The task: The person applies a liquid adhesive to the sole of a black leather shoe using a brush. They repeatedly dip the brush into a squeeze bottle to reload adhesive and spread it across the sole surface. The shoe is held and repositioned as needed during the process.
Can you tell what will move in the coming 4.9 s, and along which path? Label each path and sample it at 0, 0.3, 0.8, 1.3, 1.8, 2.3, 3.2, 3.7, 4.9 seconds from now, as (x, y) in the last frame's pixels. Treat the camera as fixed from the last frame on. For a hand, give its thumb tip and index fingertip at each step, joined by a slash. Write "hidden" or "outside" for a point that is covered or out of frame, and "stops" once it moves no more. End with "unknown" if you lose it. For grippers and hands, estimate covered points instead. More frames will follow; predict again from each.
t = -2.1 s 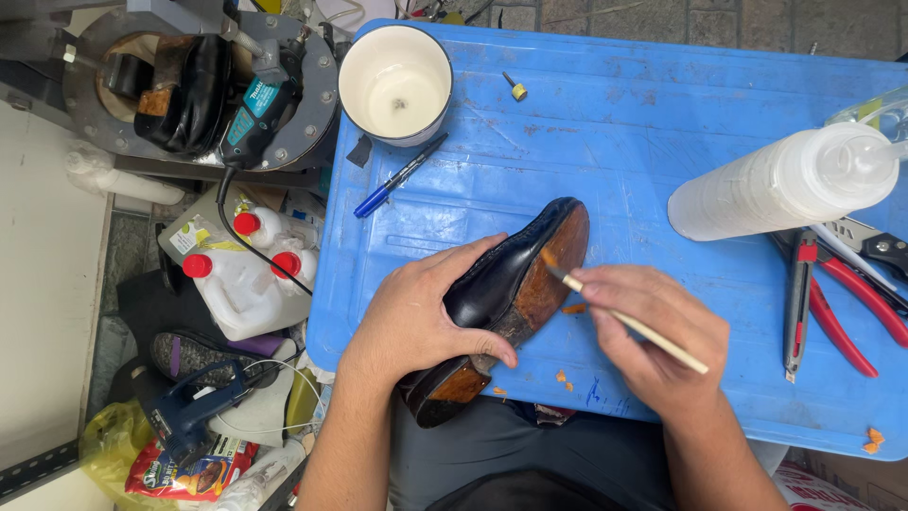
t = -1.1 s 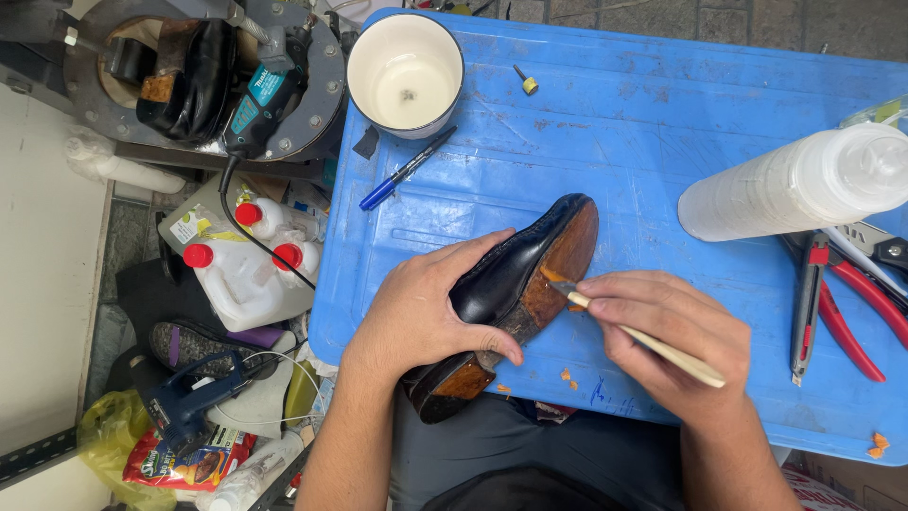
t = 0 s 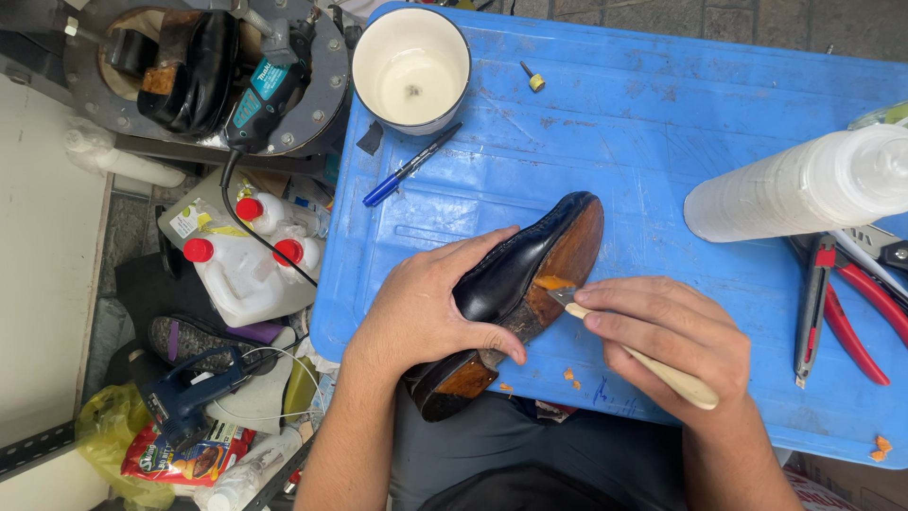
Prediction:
wooden-handled brush: (624, 342) (632, 348) (642, 332) (613, 320) (613, 315) (615, 306) (604, 325) (632, 340) (702, 242)
left hand: (526, 365)/(514, 232) (524, 366)/(512, 233) (508, 347)/(522, 231) stops
right hand: (586, 330)/(589, 310) (595, 330)/(595, 311) (608, 321)/(611, 304) (580, 328)/(574, 304) (581, 324)/(574, 298) (584, 318)/(579, 294) (579, 338)/(570, 313) (597, 333)/(592, 312) (663, 236)/(675, 219)

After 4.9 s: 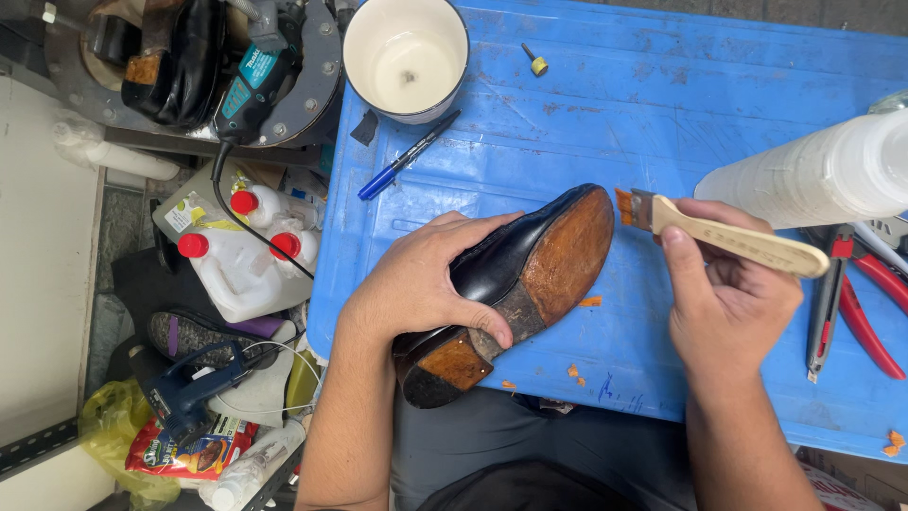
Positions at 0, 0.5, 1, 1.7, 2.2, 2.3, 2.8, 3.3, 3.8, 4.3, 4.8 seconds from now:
black leather shoe with brown sole: (511, 294) (511, 295) (508, 296) (509, 298) (509, 296) (509, 295) (508, 298) (508, 297) (509, 296) (525, 305) (535, 288)
wooden-handled brush: (717, 234) (672, 252) (650, 265) (628, 322) (617, 311) (604, 325) (614, 338) (643, 339) (644, 324) (695, 330) (691, 303)
left hand: (509, 349)/(521, 221) (508, 348)/(521, 222) (506, 352)/(521, 223) (508, 354)/(521, 223) (508, 352)/(520, 223) (508, 352)/(521, 223) (508, 353)/(520, 224) (508, 352)/(520, 225) (505, 350)/(517, 224) (520, 355)/(510, 224) (523, 358)/(512, 252)
right hand: (674, 228)/(687, 210) (633, 248)/(644, 222) (611, 249)/(615, 232) (584, 297)/(583, 281) (584, 298)/(584, 277) (578, 317)/(573, 294) (582, 344)/(572, 319) (606, 343)/(596, 320) (608, 333)/(593, 310) (660, 337)/(651, 329) (672, 320)/(677, 306)

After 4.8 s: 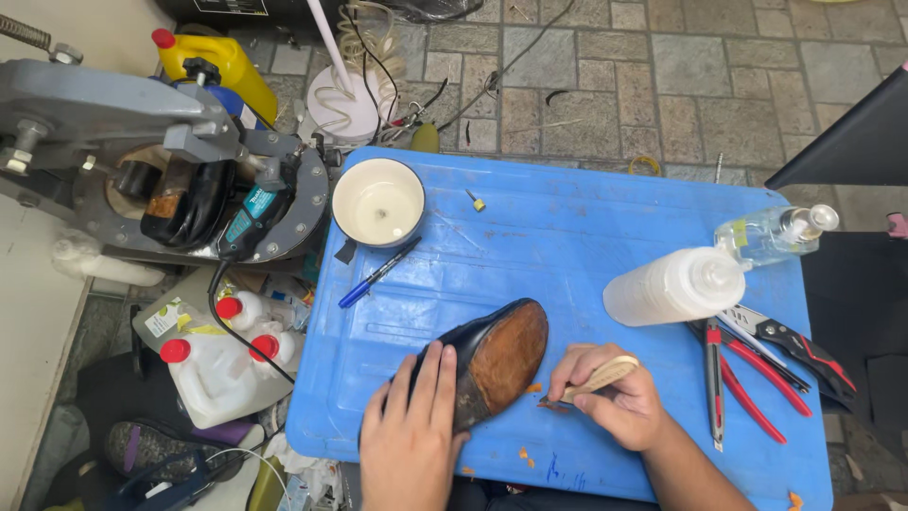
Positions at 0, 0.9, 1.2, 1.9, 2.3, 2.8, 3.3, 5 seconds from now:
black leather shoe with brown sole: (468, 376) (480, 342) (483, 340) (482, 344) (482, 344) (482, 344) (483, 345) hidden
wooden-handled brush: (589, 383) (642, 356) (661, 355) (661, 347) (658, 349) (661, 352) (670, 353) outside
white squeeze bottle: (670, 290) (670, 281) (665, 295) (648, 296) (646, 296) (643, 301) (662, 300) (647, 248)
left hand: (461, 442)/(447, 345) (474, 395)/(463, 315) (479, 398)/(465, 319) (486, 396)/(469, 318) stops
right hand: (577, 399)/(578, 386) (697, 296)/(632, 274) (712, 302)/(653, 272) (635, 318)/(655, 287) (632, 318)/(644, 291) (632, 323)/(648, 295) (681, 303)/(655, 292) outside

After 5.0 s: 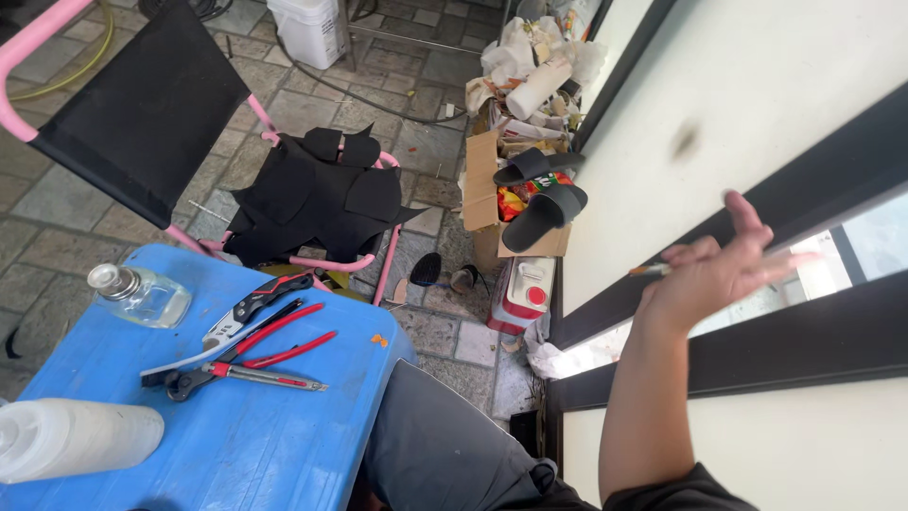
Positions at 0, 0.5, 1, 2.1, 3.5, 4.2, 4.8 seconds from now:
wooden-handled brush: (702, 265) (711, 258) hidden outside outside outside outside
right hand: (767, 236)/(821, 252) (730, 236)/(801, 240) (631, 231)/(596, 233) outside outside outside outside

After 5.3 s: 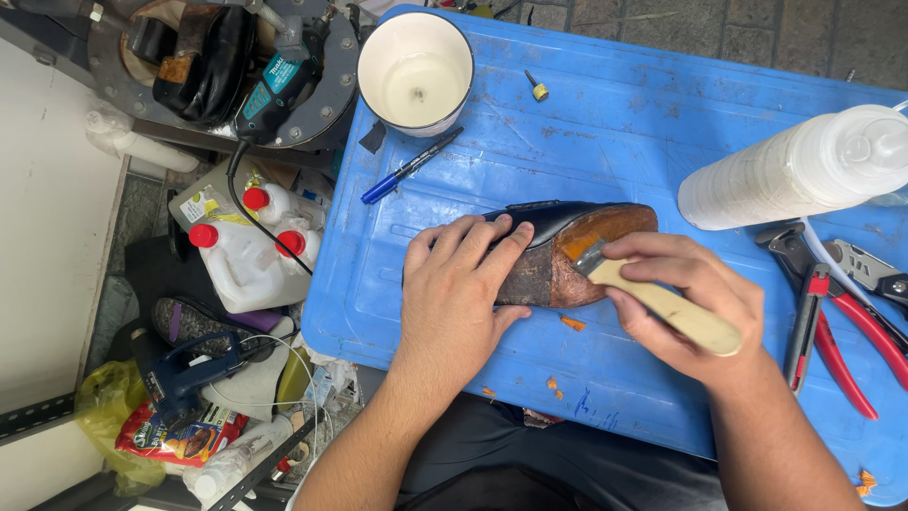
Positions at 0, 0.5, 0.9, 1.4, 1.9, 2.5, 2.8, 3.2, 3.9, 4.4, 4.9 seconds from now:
wooden-handled brush: (648, 294) (675, 324) (697, 289) (814, 295) (717, 250) (761, 281) (746, 291) (747, 290) (749, 296) (762, 287) (741, 247)
white squeeze bottle: (790, 172) (790, 172) (790, 172) (790, 172) (771, 164) (756, 211) (739, 220) (740, 219) (740, 229) (756, 220) (765, 141)
left hand: (528, 315)/(527, 223) (514, 322)/(528, 229) (510, 322)/(527, 230) (515, 315)/(518, 219) (513, 318)/(515, 223) (513, 314)/(518, 218) (513, 316)/(518, 219) (517, 315)/(521, 218) (518, 316)/(521, 217) (517, 314)/(522, 215) (510, 322)/(526, 230)
right hand: (609, 291)/(630, 272) (632, 316)/(646, 303) (660, 287)/(675, 273) (856, 269)/(822, 264) (822, 176)/(710, 145) (731, 240)/(712, 210) (708, 244)/(697, 217) (706, 245)/(697, 219) (704, 255)/(699, 226) (718, 246)/(715, 219) (849, 142)/(735, 130)

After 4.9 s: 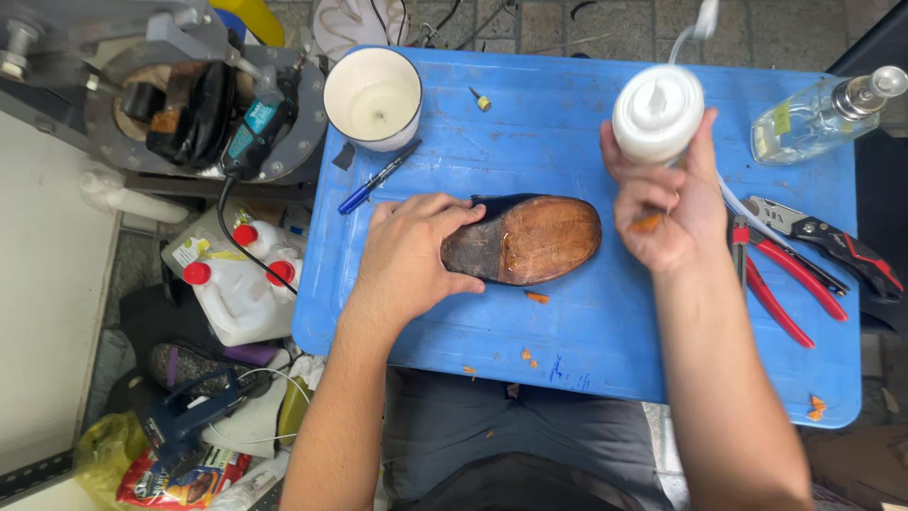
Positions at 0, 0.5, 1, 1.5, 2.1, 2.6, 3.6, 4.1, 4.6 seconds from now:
wooden-handled brush: (661, 210) (647, 187) (612, 212) (581, 255) (581, 258) (581, 265) (582, 271) stops
white squeeze bottle: (657, 121) (672, 101) (659, 103) stops
right hand: (718, 114)/(636, 117) (728, 119)/(616, 119) (604, 197)/(595, 198) (571, 244)/(575, 237) (567, 245)/(572, 244) (562, 253)/(569, 249) (560, 262)/(569, 260) stops

